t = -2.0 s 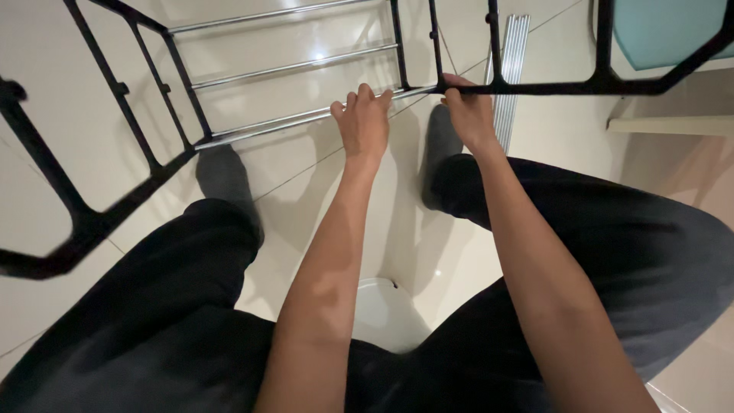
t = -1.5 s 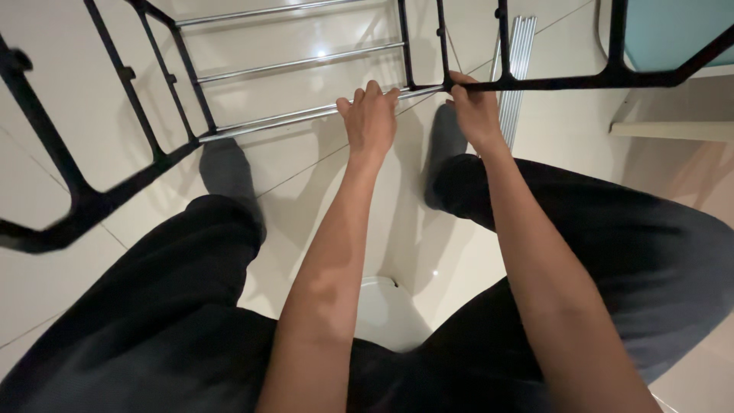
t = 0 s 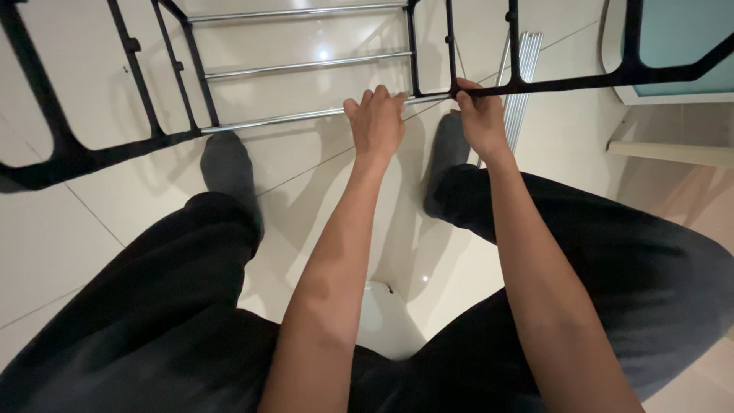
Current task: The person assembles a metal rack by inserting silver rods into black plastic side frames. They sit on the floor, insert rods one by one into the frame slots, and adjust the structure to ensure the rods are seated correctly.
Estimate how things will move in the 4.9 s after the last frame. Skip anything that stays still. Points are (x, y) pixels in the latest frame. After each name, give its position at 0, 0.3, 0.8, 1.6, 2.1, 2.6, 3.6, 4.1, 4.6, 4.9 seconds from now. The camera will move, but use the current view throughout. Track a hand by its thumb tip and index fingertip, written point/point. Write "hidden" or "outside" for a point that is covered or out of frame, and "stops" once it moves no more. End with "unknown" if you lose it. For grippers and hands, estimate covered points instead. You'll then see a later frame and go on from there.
black-framed rack with silver rods: (310, 65) (306, 63) (307, 64) (318, 62) (350, 61) (358, 55) (323, 58) stops
silver metal rod: (326, 114) (323, 112) (324, 113) (330, 107) (349, 100) (355, 101) (330, 121) stops
silver metal rod: (500, 80) (500, 80) (500, 80) (500, 80) (500, 80) (500, 80) (494, 105) (573, 109) (472, 102) (378, 284)
left hand: (394, 116)/(403, 104) (393, 112)/(405, 99) (395, 109)/(407, 97) (383, 103)/(385, 85) (231, 107)/(226, 104) (215, 92)/(222, 101) (308, 133)/(290, 120) (329, 140)/(321, 129) (498, 176)/(509, 4) unknown
right hand: (461, 91)/(457, 79) (460, 93)/(457, 79) (460, 94)/(458, 79) (457, 89)/(457, 81) (461, 87)/(461, 82) (464, 90)/(463, 83) (462, 172)/(465, 172) (480, 164)/(487, 167) (447, 155)/(454, 133) (452, 147)/(449, 127)

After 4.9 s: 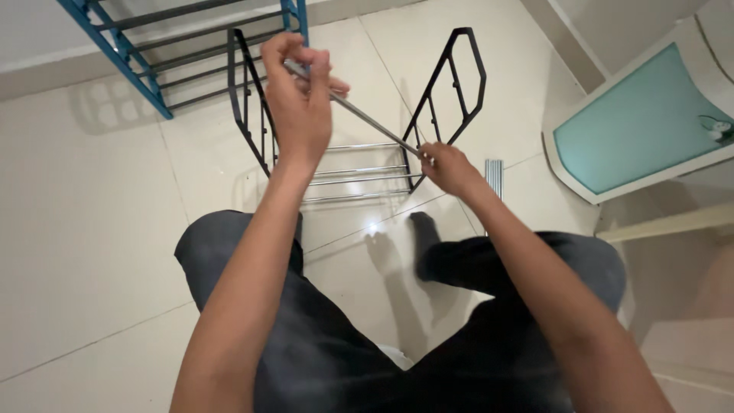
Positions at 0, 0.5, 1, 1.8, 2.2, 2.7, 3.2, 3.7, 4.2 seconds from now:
black-framed rack with silver rods: (350, 143) (350, 143) (350, 143) (350, 143) (359, 149) (356, 143) (355, 143) (358, 147) (371, 140)
silver metal rod: (353, 180) (353, 180) (353, 180) (353, 180) (382, 184) (380, 175) (378, 172) (382, 177) (385, 166)
silver metal rod: (358, 112) (349, 93) (376, 100) (411, 132) (386, 149) (378, 148) (377, 149) (378, 153) (371, 140)
left hand: (329, 52)/(305, 36) (332, 50)/(299, 48) (140, 93)/(133, 83) (274, 152)/(266, 153) (289, 163)/(294, 164) (286, 159)/(292, 162) (285, 156)/(292, 161) (290, 160)/(294, 168) (291, 195)/(295, 206)
right hand: (425, 164)/(421, 153) (362, 115)/(354, 88) (369, 103)/(360, 95) (366, 144)/(361, 138) (346, 155)/(338, 148) (335, 157)/(331, 151) (333, 156)/(330, 154) (332, 158)/(328, 157) (397, 158)/(393, 155)

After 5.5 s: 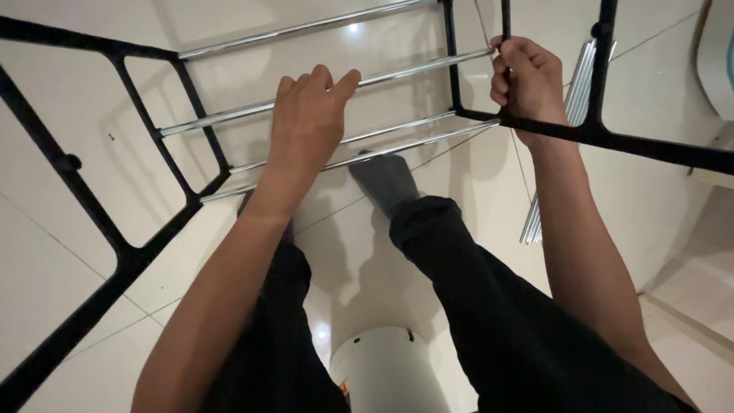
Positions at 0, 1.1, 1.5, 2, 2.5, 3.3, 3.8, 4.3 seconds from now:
black-framed rack with silver rods: (330, 92) (327, 99) (334, 95) (334, 87) (333, 87) (339, 79) (341, 67) (358, 59)
silver metal rod: (353, 161) (350, 168) (354, 163) (358, 157) (352, 158) (355, 153) (370, 142) (393, 125)
silver metal rod: (333, 91) (327, 100) (334, 92) (349, 83) (343, 82) (345, 74) (348, 62) (368, 53)
left hand: (332, 95)/(354, 73) (333, 102)/(351, 81) (350, 126)/(359, 101) (93, 128)/(131, 141) (126, 83)/(182, 113) (99, 123)/(175, 135) (144, 113)/(171, 135) (183, 118)/(207, 134)
right hand: (505, 44)/(493, 47) (506, 44)/(484, 57) (517, 47)/(498, 57) (535, 21)/(497, 50) (524, 16)/(502, 52) (545, 42)/(499, 54) (560, 55)/(561, 55) (545, 141)/(551, 142)

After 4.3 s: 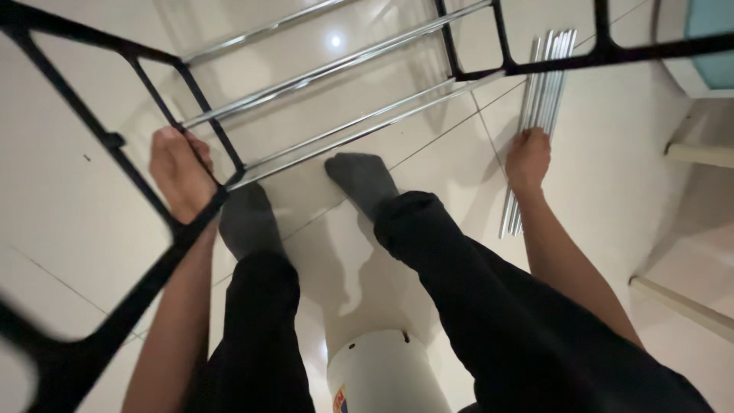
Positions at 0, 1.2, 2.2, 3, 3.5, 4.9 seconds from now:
black-framed rack with silver rods: (330, 71) (361, 122) outside outside outside outside
silver metal rod: (367, 130) (367, 199) outside outside hidden outside
silver metal rod: (338, 65) (342, 146) outside outside hidden outside
silver metal rod: (520, 138) outside (549, 110) (507, 198) (543, 160) (701, 104)
left hand: (168, 135)/(193, 148) (81, 36)/outside outside/(593, 12) outside/(715, 76) (640, 88)/(583, 80) (165, 49)/(113, 8)
right hand: (520, 137)/(526, 137) outside (510, 113)/(542, 73) (485, 156)/(496, 139) (516, 131)/(518, 123) (649, 83)/(647, 74)

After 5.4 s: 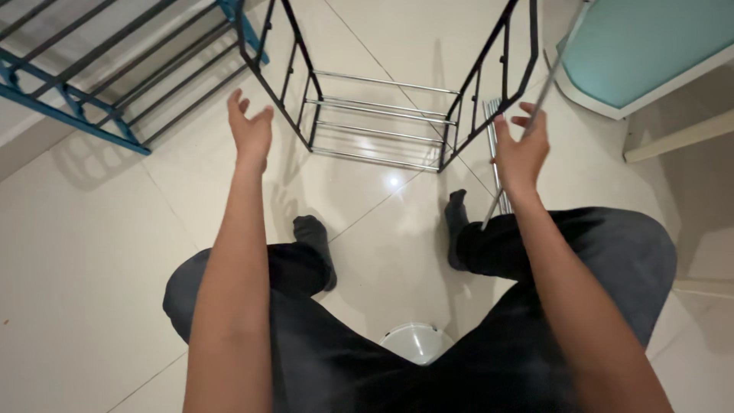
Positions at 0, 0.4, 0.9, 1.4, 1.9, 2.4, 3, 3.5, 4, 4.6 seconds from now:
black-framed rack with silver rods: (384, 103) (398, 103) (402, 116) (390, 140) (392, 134) (368, 105) (333, 147) (323, 141) (331, 151) (334, 146)
silver metal rod: (387, 83) (396, 80) (399, 89) (391, 106) (389, 100) (404, 61) hidden hidden hidden hidden
silver metal rod: (381, 111) (397, 111) (404, 122) (391, 143) (396, 137) (404, 105) hidden hidden hidden hidden
silver metal rod: (532, 120) (516, 144) (561, 155) (503, 143) (502, 134) (484, 64) (401, 97) (438, 71) (448, 76) (468, 41)
left hand: (268, 110)/(238, 91) (293, 108)/(294, 94) (306, 157)/(307, 160) (304, 153)/(305, 162) (308, 153)/(306, 162) (332, 226)/(324, 237) (378, 155)/(364, 117) (380, 145)/(369, 113) (367, 147)/(371, 134) (372, 148)/(374, 134)
right hand: (499, 123)/(522, 110) (497, 143)/(495, 134) (551, 148)/(539, 138) (483, 128)/(483, 137) (487, 115)/(483, 121) (462, 56)/(465, 69) (393, 105)/(401, 108) (378, 67)/(386, 67) (378, 68)/(384, 71) (461, 38)/(457, 42)

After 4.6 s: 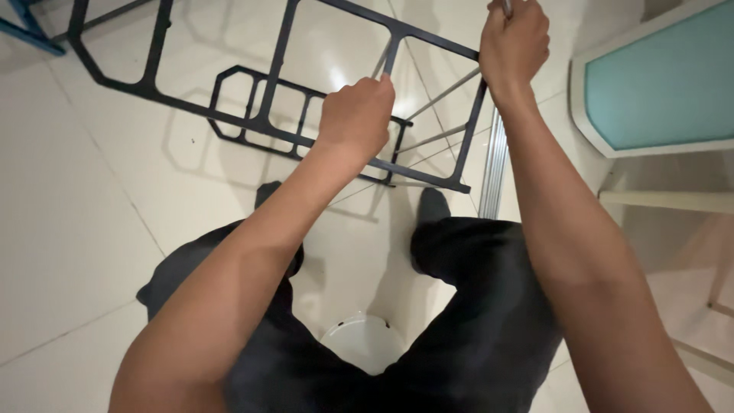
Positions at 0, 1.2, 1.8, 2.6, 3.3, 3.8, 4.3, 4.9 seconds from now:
black-framed rack with silver rods: (321, 103) (309, 112) (310, 108) (324, 116) (316, 94) (314, 101) (356, 88) (406, 93)
silver metal rod: hidden hidden hidden hidden hidden (361, 74) (387, 67) (411, 61)
silver metal rod: hidden hidden hidden hidden (359, 106) (350, 116) (360, 98) (404, 102)
silver metal rod: (508, 14) (476, 80) (433, 130) (434, 142) (403, 160) (448, 144) (463, 139) (529, 125)
left hand: (369, 119)/(376, 101) (385, 120)/(387, 86) (376, 114)/(381, 74) (231, 66)/(159, 16) unknown
right hand: (502, 8)/(494, 12) (455, 64)/(465, 64) (416, 122)/(430, 109) (403, 121)/(418, 125) (391, 145)/(371, 112) (414, 135)/(439, 88) (461, 146)/(468, 119) (511, 137)/(550, 132)

